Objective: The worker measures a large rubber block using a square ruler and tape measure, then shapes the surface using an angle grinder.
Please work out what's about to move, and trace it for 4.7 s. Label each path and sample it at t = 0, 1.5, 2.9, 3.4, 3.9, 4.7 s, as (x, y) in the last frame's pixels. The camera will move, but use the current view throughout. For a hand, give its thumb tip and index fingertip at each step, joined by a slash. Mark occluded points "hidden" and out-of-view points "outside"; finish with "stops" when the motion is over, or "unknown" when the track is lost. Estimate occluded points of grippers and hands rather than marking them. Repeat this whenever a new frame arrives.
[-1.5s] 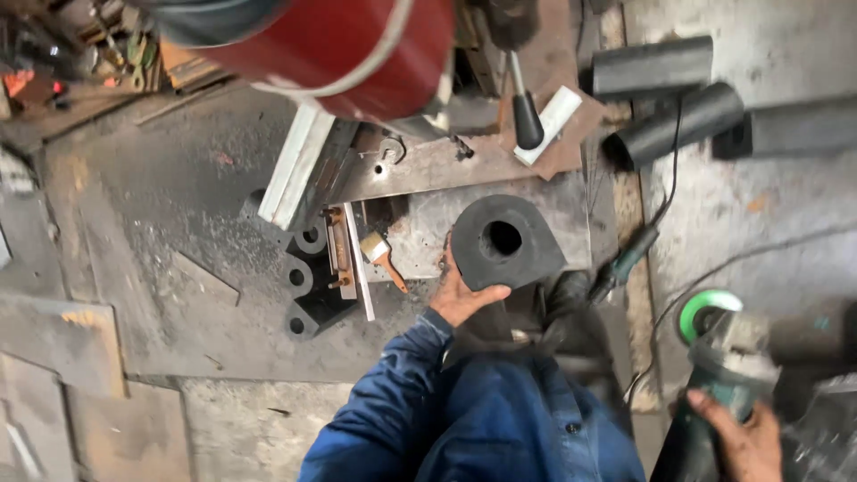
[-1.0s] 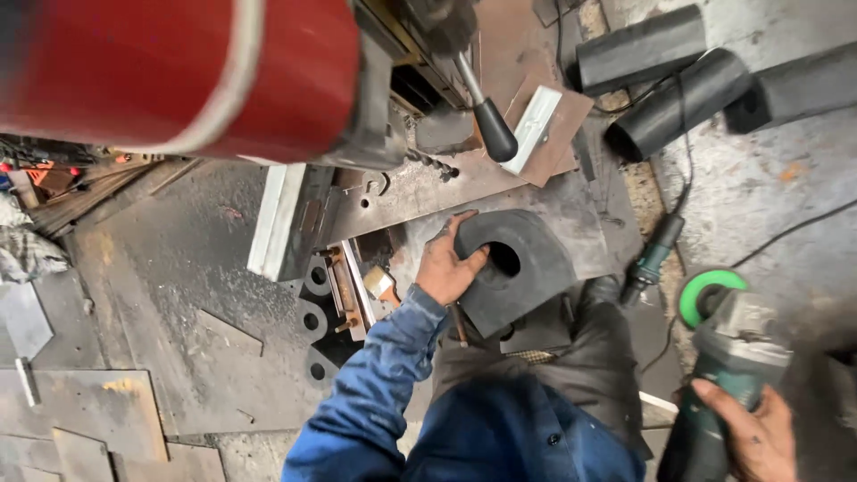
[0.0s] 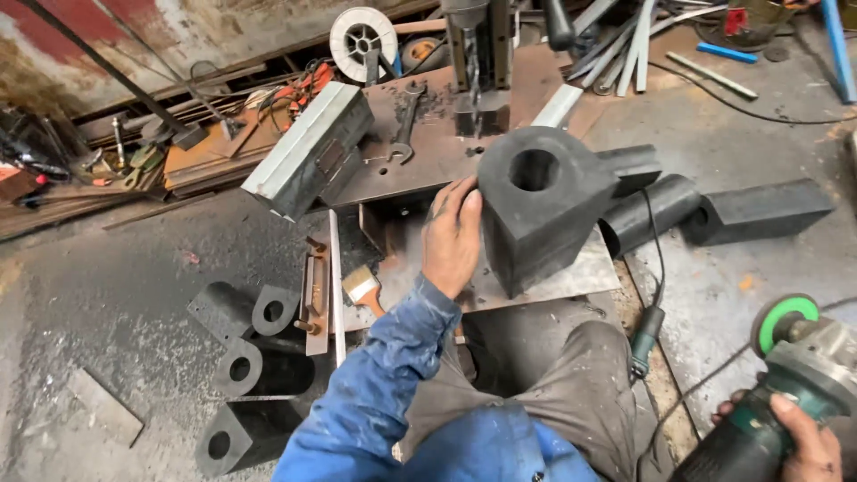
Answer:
large black rubber block with bore: (542, 208) (415, 268) (414, 215) (466, 204) (510, 211) (481, 204)
angle grinder with green disc: (787, 395) (735, 394) outside (727, 461) (688, 397) (583, 221)
left hand: (476, 200)/(473, 180) (367, 243)/(327, 233) (480, 265)/(446, 195) (511, 231)/(453, 183) (592, 226)/(536, 189) (603, 231)/(621, 251)
right hand: (777, 403)/(759, 393) (730, 403)/(709, 396) (731, 468)/(709, 462) (749, 446)/(725, 446) unknown

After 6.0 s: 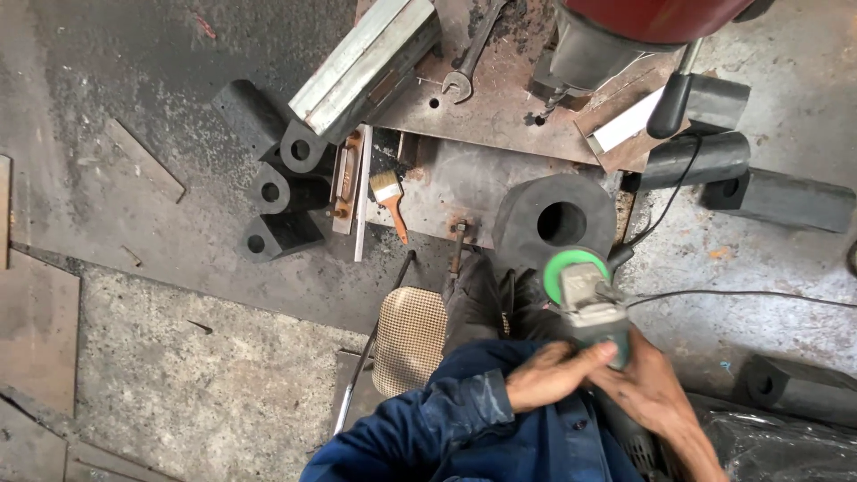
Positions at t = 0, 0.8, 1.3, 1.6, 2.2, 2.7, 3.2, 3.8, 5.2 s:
angle grinder with green disc: (600, 335) (593, 334) (588, 332) (615, 327) (586, 328) (580, 332) (576, 334) (580, 329) (601, 297)
left hand: (605, 349)/(607, 364) (601, 349)/(608, 355) (596, 348)/(603, 352) (616, 339)/(616, 348) (592, 345)/(601, 347) (586, 348)/(596, 349) (583, 349)/(592, 355) (588, 346)/(603, 341) (605, 313)/(618, 317)
right hand: (586, 362)/(605, 328) (582, 363)/(603, 330) (577, 359)/(600, 327) (597, 348)/(622, 321) (579, 352)/(598, 317) (576, 357)/(594, 321) (575, 361)/(588, 320) (579, 365)/(590, 316) (588, 329)/(607, 290)

